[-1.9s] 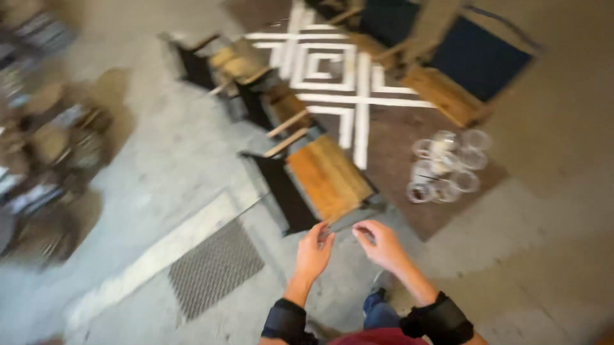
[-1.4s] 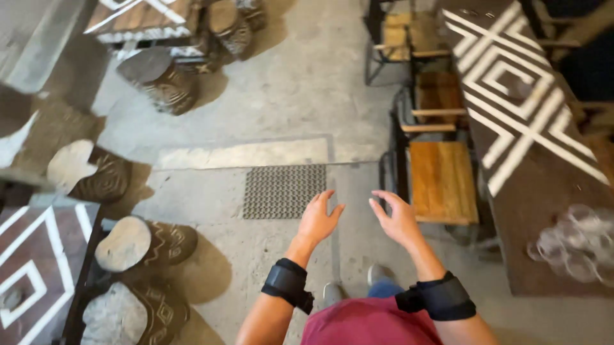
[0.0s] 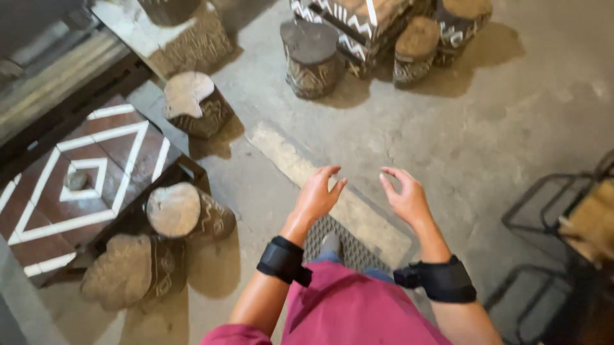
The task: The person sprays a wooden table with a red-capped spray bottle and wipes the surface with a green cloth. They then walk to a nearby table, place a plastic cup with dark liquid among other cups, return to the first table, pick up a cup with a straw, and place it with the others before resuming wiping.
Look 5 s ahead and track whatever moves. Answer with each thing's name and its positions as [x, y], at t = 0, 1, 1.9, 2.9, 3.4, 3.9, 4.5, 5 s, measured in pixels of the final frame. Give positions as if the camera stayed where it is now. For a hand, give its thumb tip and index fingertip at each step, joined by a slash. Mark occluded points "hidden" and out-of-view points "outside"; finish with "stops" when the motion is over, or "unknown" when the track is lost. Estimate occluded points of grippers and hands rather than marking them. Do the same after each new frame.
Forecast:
left hand: [344, 180]/[338, 168] [403, 36]/[399, 36] outside outside outside outside outside outside
right hand: [383, 180]/[386, 172] [441, 35]/[441, 32] outside outside outside outside outside outside

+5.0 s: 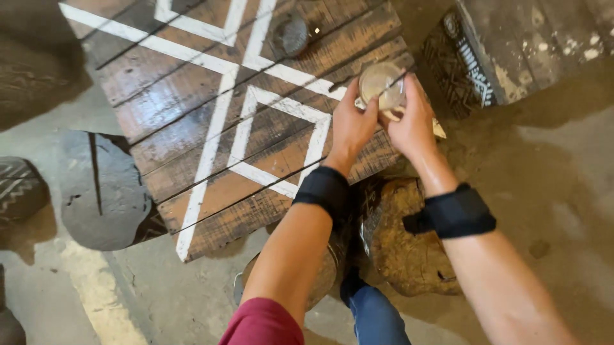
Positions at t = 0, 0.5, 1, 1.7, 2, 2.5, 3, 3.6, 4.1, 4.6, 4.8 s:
clear plastic cup with black straw: [383, 87] [240, 302] outside outside outside outside outside outside outside outside outside
left hand: [376, 93]/[356, 74] [246, 329]/[214, 269] outside outside outside outside outside outside outside outside outside
right hand: [376, 110]/[406, 72] [268, 316]/[275, 250] outside outside outside outside outside outside outside outside outside

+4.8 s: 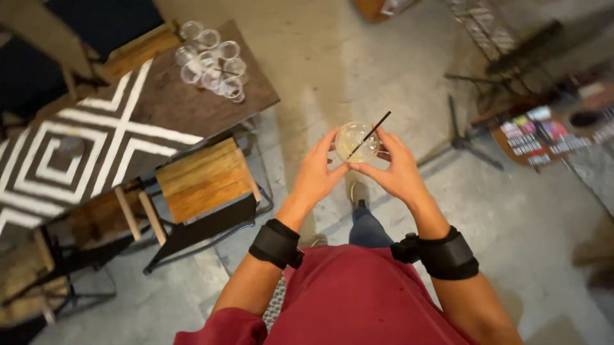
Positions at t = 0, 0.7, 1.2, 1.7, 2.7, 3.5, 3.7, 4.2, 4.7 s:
clear plastic cup with black straw: [357, 143] [308, 58] [264, 56] [257, 73] [246, 62] hidden hidden hidden hidden
left hand: [350, 165]/[335, 128] [317, 82]/[288, 68] [267, 70]/[253, 70] [264, 84]/[256, 91] [262, 81]/[251, 91] [364, 182]/[360, 204] [403, 225]/[403, 249] [423, 320]/[431, 344] outside
right hand: [354, 163]/[373, 124] [323, 78]/[313, 47] [281, 66]/[268, 50] [268, 73]/[260, 67] [266, 63]/[258, 56] [321, 168]/[305, 175] [346, 213]/[331, 223] [357, 309]/[345, 320] outside

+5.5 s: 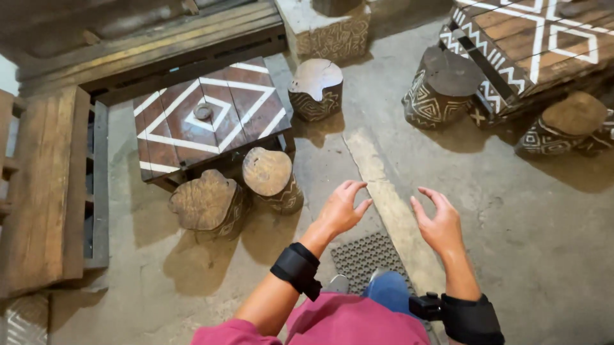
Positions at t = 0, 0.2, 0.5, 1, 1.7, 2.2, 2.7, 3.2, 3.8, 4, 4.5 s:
left hand: [370, 201]/[366, 183] [389, 170]/[383, 155] [412, 124]/[405, 110] [407, 72]/[406, 59] [448, 23]/[447, 12] [525, 13]/[526, 1] outside outside/[568, 3] outside outside outside
right hand: [414, 201]/[422, 190] [430, 163]/[436, 153] [445, 122]/[449, 112] [444, 63]/[447, 54] [476, 23]/[480, 17] [547, 12]/[549, 5] [582, 13]/[583, 6] [613, 3]/[609, 11] outside outside outside

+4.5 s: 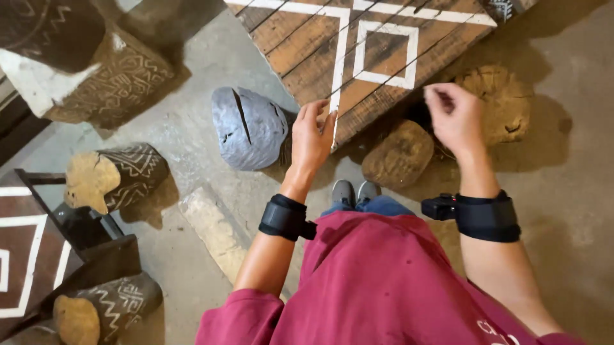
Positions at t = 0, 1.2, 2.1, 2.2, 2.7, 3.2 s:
left hand: [334, 114]/[327, 104] [459, 56]/[447, 47] [537, 33]/[524, 29] [554, 23]/[540, 19] [609, 9]/[592, 5] outside
right hand: [429, 92]/[428, 89] [504, 31]/[499, 29] [580, 4]/[574, 2] outside outside outside

